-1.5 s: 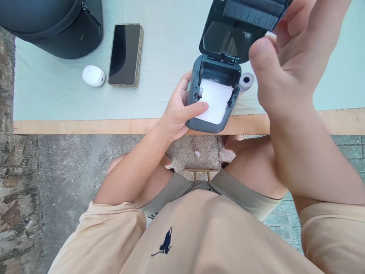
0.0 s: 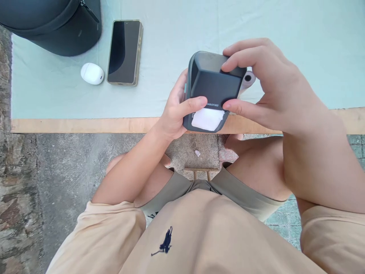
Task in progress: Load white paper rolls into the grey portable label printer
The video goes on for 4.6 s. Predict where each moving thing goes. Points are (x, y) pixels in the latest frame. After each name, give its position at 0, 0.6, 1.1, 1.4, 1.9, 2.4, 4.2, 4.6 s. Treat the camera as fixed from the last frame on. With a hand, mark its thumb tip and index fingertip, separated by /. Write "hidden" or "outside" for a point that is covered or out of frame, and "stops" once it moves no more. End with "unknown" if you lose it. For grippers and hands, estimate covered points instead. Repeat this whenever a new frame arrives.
thin white paper roll with wide black core: (208, 119) (206, 112) (205, 111) (215, 89) (218, 93) (339, 16) hidden (295, 47)
thick white paper roll with small core: (247, 80) (247, 80) (247, 80) (247, 80) (247, 80) (247, 80) hidden (231, 67)
left hand: (210, 94)/(207, 75) (181, 68)/(209, 71) (187, 64)/(214, 71) (201, 75)/(211, 77) (205, 80)/(211, 77) (197, 73)/(213, 77) (203, 74)/(210, 75) (207, 76)/(209, 75)
right hand: (222, 107)/(217, 75) (232, 92)/(218, 63) (225, 101)/(221, 58) (285, 25)/(273, 32) (223, 99)/(214, 75) (331, 3)/(296, 9) unknown

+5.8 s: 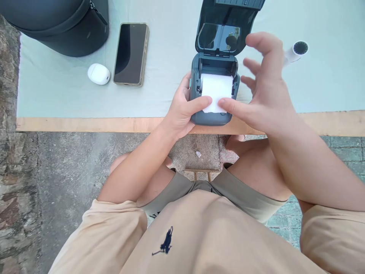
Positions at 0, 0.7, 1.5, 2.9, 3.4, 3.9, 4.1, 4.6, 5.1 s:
grey portable label printer: (214, 88) (218, 90) (217, 91) (221, 91) (221, 91) (222, 88) (223, 84) (225, 87) (223, 79)
thick white paper roll with small core: (217, 88) (220, 97) (212, 118) (221, 116) (220, 116) (222, 110) (225, 107) (223, 114) (223, 108)
left hand: (219, 93)/(206, 75) (225, 100)/(210, 76) (216, 84)/(214, 80) unknown
right hand: (218, 109)/(237, 44) (238, 79)/(228, 58) (223, 102)/(224, 55) (226, 95)/(228, 57) (228, 95)/(229, 57) (228, 94)/(233, 56) (229, 92)/(234, 54) (233, 92)/(237, 51) unknown

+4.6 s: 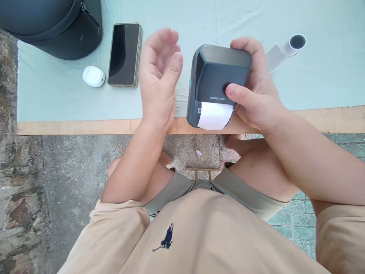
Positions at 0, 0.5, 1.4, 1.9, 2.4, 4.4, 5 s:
grey portable label printer: (218, 86) (216, 78) (214, 89) (211, 90) (209, 90) (206, 88) (205, 91)
thin white paper roll with wide black core: (292, 46) (292, 46) (292, 46) (292, 46) hidden hidden (208, 83)
thick white paper roll with small core: (215, 115) (215, 108) (215, 89) (214, 89) (264, 52) hidden hidden
left hand: (185, 48)/(174, 37) (189, 44)/(220, 66) (195, 70)/(216, 77) (200, 73)/(213, 78) (190, 68)/(215, 75) (191, 65)/(212, 73) (195, 69)/(207, 78)

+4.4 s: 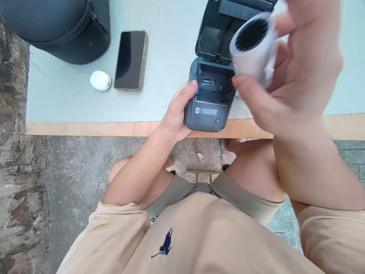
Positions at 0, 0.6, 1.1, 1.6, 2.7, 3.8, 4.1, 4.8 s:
thin white paper roll with wide black core: hidden (213, 90) (208, 93) (215, 98) (207, 122) (210, 119) (206, 120) (219, 94)
left hand: (196, 72)/(216, 80) (199, 76)/(211, 84) (205, 89)/(204, 78) (212, 100)/(202, 71) (204, 90)/(215, 80) (194, 70)/(218, 83) (193, 72)/(213, 86) (200, 75)/(214, 83)

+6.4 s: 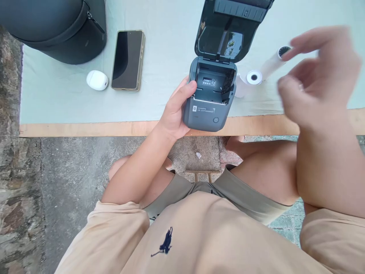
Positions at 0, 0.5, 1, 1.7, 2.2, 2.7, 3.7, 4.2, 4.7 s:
thick white paper roll with small core: (251, 81) (248, 79) (258, 83) (269, 77) (260, 68) hidden (205, 91) (214, 96) (214, 95)
left hand: (192, 79)/(210, 77) (197, 77)/(208, 78) (194, 75)/(207, 68) (196, 74)/(212, 72) (196, 76)/(210, 77) (201, 78)/(206, 77) (199, 82)/(201, 79) (211, 98)/(202, 72) (211, 97)/(200, 66)
right hand: (261, 81)/(274, 48) (236, 98)/(245, 81) (234, 90)/(242, 84) (235, 89)/(268, 71) (256, 83)/(260, 58) (243, 76)/(253, 30) (203, 116)/(208, 113) (216, 92)/outside (232, 67)/outside

